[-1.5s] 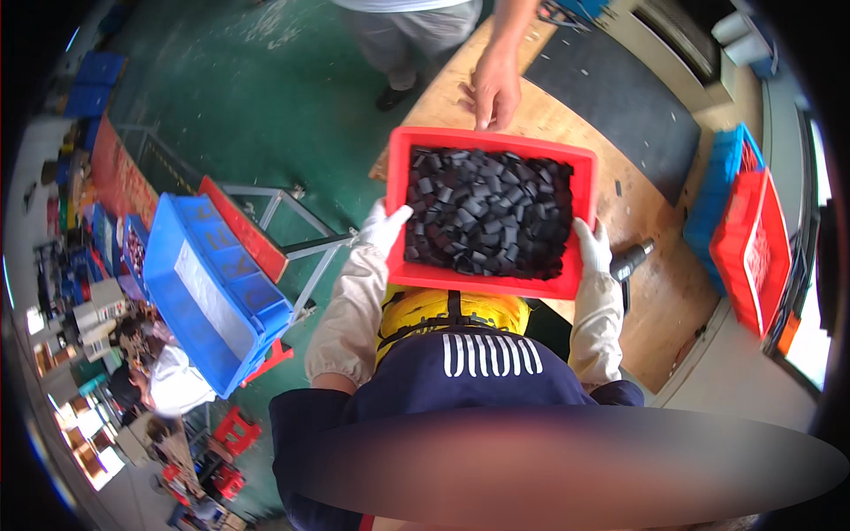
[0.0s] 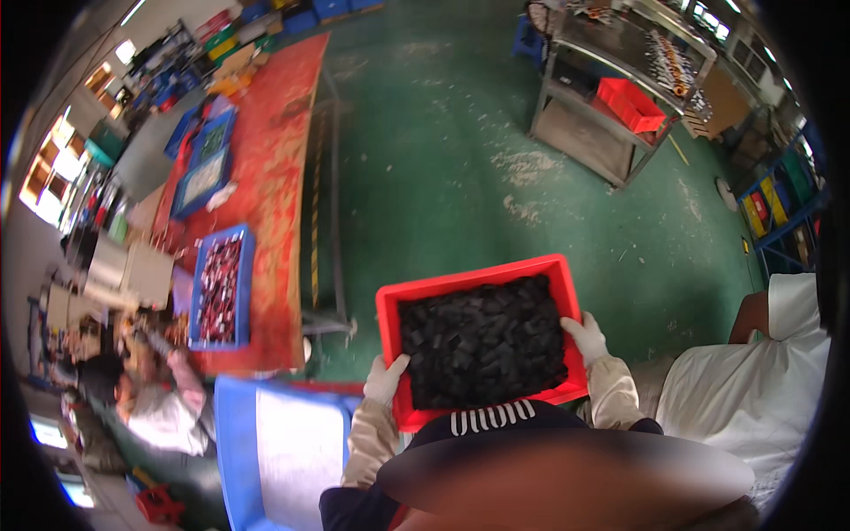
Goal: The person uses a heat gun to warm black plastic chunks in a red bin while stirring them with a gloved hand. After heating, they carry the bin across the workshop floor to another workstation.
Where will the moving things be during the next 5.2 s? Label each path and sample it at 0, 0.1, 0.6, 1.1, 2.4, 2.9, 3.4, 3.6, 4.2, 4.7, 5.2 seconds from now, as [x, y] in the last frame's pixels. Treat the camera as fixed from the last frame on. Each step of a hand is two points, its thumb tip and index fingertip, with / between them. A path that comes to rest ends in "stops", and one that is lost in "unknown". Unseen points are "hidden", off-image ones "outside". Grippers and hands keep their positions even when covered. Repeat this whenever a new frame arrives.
red bin of black plastic chunks: [481, 344] [469, 307] [434, 153] [405, 74] [370, 8] [329, 9] [284, 21] [269, 30] [220, 57] [190, 79] [165, 105]
left hand: [405, 356]/[392, 354] [395, 319]/[386, 321] [375, 147]/[368, 158] [365, 85]/[356, 98] [347, 13]/[343, 20] [314, 16]/[309, 24] [273, 31]/[271, 37] [259, 38]/[257, 45] [216, 62]/[215, 67] [184, 85]/[183, 91] [144, 109]/[143, 110]
right hand: [564, 320]/[574, 313] [549, 285]/[559, 282] [503, 150]/[510, 154] [450, 56]/[455, 60] outside/[400, 0] outside [295, 9]/[297, 11] [280, 19]/[282, 20] [228, 48]/[226, 50] [200, 68]/[199, 70] [172, 88]/[171, 91]

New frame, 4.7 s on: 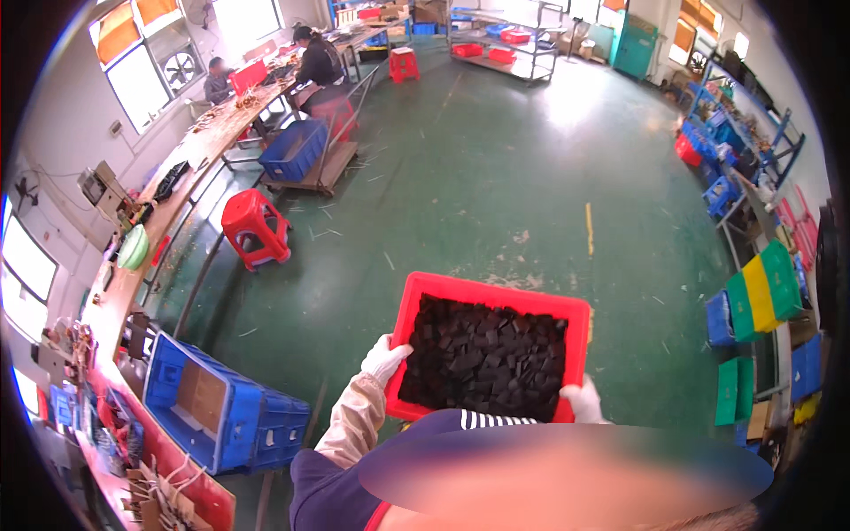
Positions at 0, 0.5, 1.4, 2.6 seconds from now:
red bin of black plastic chunks: [487, 353] [477, 207] [453, 106] [403, 49]
left hand: [411, 344]/[398, 335] [357, 144]/[379, 135] [385, 94]/[391, 96] [377, 53]/[380, 54]
right hand: [564, 388]/[571, 370] [547, 218]/[546, 212] [493, 97]/[494, 98] [432, 48]/[433, 49]

